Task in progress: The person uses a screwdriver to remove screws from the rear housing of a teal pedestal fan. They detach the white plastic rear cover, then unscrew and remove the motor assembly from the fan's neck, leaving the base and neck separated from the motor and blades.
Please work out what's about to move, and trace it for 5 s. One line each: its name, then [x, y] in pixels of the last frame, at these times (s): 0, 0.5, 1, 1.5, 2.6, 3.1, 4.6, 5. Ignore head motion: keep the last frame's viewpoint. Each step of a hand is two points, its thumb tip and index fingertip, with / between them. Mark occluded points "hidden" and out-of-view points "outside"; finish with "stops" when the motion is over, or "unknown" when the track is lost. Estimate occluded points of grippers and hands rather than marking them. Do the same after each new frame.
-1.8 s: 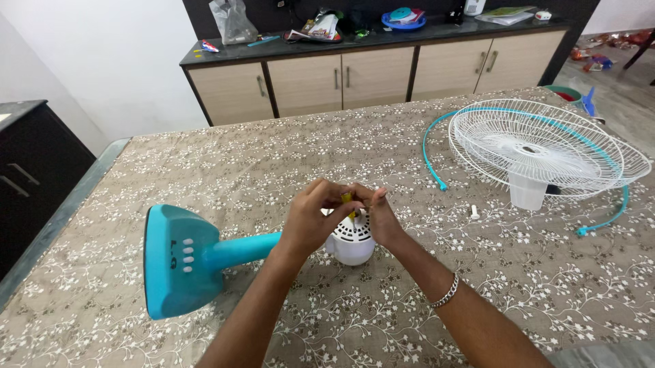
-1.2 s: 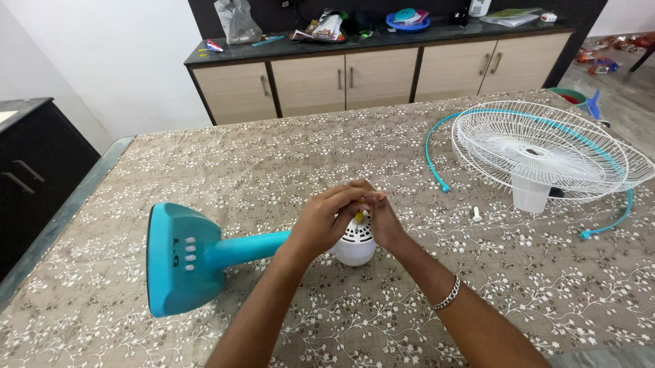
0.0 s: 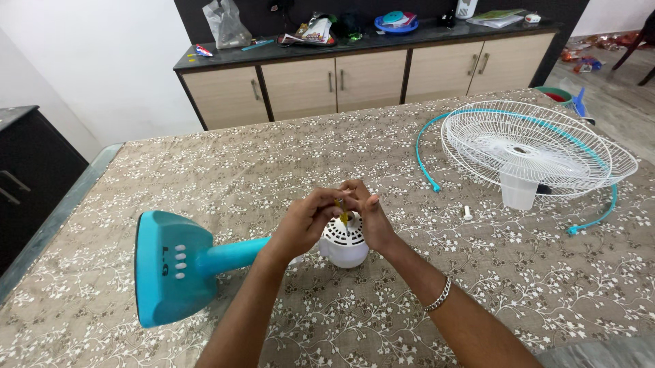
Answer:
yellow-handled screwdriver: [342, 213] [342, 212] [348, 210] [350, 204] [350, 200] [346, 210] stops
left hand: [337, 208]/[343, 195] [336, 210]/[344, 197] [348, 209]/[349, 195] [354, 210]/[351, 194] [359, 203]/[345, 194] [343, 209]/[353, 192] [345, 211]/[354, 195] [350, 212]/[354, 195]
right hand: [378, 199]/[339, 191] [379, 198]/[340, 189] [374, 193]/[340, 188] [373, 194]/[341, 190] [383, 194]/[347, 180] stops

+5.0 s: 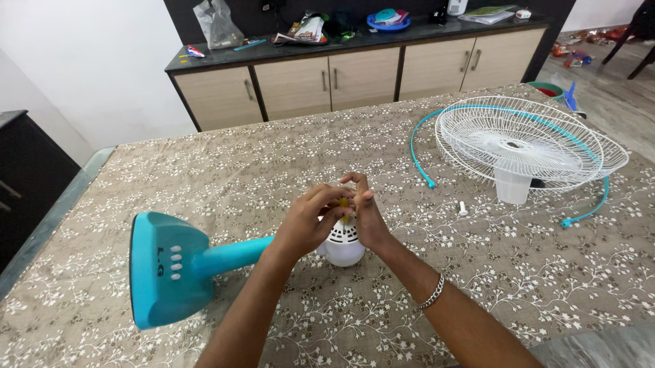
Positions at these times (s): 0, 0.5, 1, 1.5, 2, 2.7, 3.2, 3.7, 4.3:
yellow-handled screwdriver: [344, 209] [343, 202] [348, 206] [346, 207] [330, 202] [341, 210] [343, 209] [344, 204] [342, 210]
left hand: [344, 211]/[348, 194] [355, 204]/[345, 190] [350, 211]/[350, 195] [348, 206]/[346, 193] [337, 198]/[322, 189] [332, 205]/[347, 187] [336, 204]/[349, 191] [351, 208]/[348, 190] [337, 205]/[348, 191]

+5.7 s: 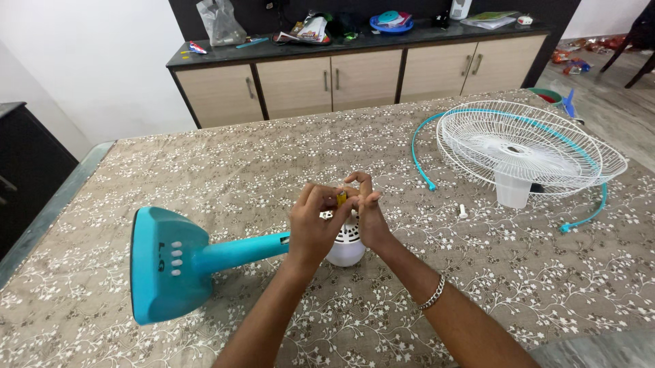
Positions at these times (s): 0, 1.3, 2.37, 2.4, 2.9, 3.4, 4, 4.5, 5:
left hand: [352, 201]/[338, 196] [326, 215]/[353, 195] [331, 206]/[334, 178] [333, 208]/[334, 179] [341, 212]/[350, 193] [363, 209]/[358, 193] [339, 204]/[349, 190] [339, 200]/[342, 186] [342, 199]/[340, 185]

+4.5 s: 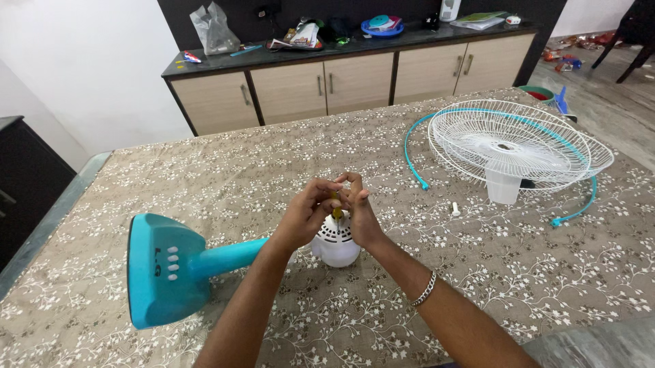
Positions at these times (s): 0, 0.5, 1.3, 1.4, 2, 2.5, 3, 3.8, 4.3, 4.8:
teal fan body with white motor housing: [226, 259] [226, 259] [226, 259] [226, 259] [230, 257] [232, 259] [230, 254] [226, 260] [227, 248] [230, 244]
yellow-handled screwdriver: [337, 212] [334, 202] [326, 196] [325, 191] [383, 176] [374, 214] [372, 212] [369, 226] [371, 223] [376, 196]
left hand: [333, 203]/[336, 189] [336, 202]/[333, 188] [321, 198]/[319, 171] [309, 191]/[307, 163] [349, 250]/[323, 189] [351, 255]/[327, 196] [346, 254]/[328, 198] [320, 258]/[314, 212] [314, 247]/[316, 219] [320, 267]/[322, 231]
right hand: [367, 195]/[340, 184] [367, 191]/[338, 178] [314, 216]/[321, 185] [320, 200]/[321, 196] [379, 178]/[367, 187] [344, 252]/[359, 205] [340, 240]/[357, 201] [344, 254]/[359, 227] [364, 236]/[351, 211] [370, 196]/[369, 193]

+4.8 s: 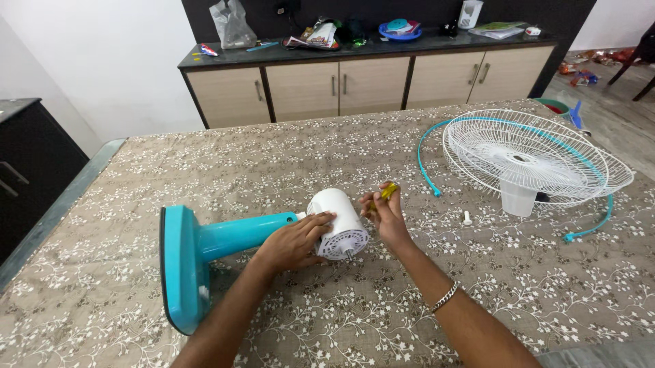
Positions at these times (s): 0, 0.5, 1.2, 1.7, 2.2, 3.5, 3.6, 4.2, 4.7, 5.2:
teal fan body with white motor housing: [238, 235] [236, 233] [234, 235] [237, 234] [236, 234] [236, 227] [235, 226] [234, 224] [231, 222] [228, 222]
yellow-handled screwdriver: [384, 196] [353, 183] [338, 203] [351, 211] [341, 210] [367, 219] [366, 219] [369, 223] [368, 224] [363, 225]
left hand: [325, 263]/[329, 227] [323, 257]/[328, 228] [321, 261]/[332, 222] [315, 236]/[330, 210] [310, 253]/[324, 209] [318, 242]/[317, 201] [318, 241]/[316, 196] [324, 246]/[320, 188] [331, 248]/[316, 186] [330, 247]/[307, 192]
right hand: [379, 196]/[378, 193] [347, 185]/[356, 159] [334, 189]/[331, 191] [351, 195]/[345, 201] [335, 181]/[341, 190] [346, 239]/[355, 208] [341, 247]/[356, 205] [346, 239]/[354, 198] [346, 235]/[354, 195] [343, 231]/[348, 197]

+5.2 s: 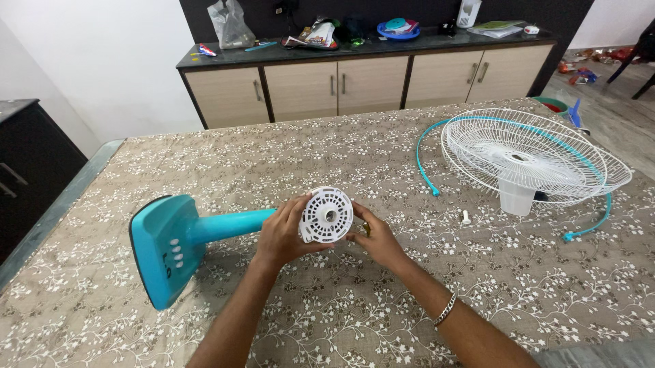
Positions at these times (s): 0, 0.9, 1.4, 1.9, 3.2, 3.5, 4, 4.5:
yellow-handled screwdriver: [365, 228] [376, 214] [373, 206] [377, 204] [377, 203] [370, 207] [365, 207] [361, 222]
right hand: [344, 234]/[350, 200] [410, 191]/[402, 204] [413, 185]/[397, 198] [420, 189]/[400, 197] [413, 189]/[393, 200] [387, 189]/[374, 199] [371, 177]/[371, 186] [342, 223]/[343, 224]

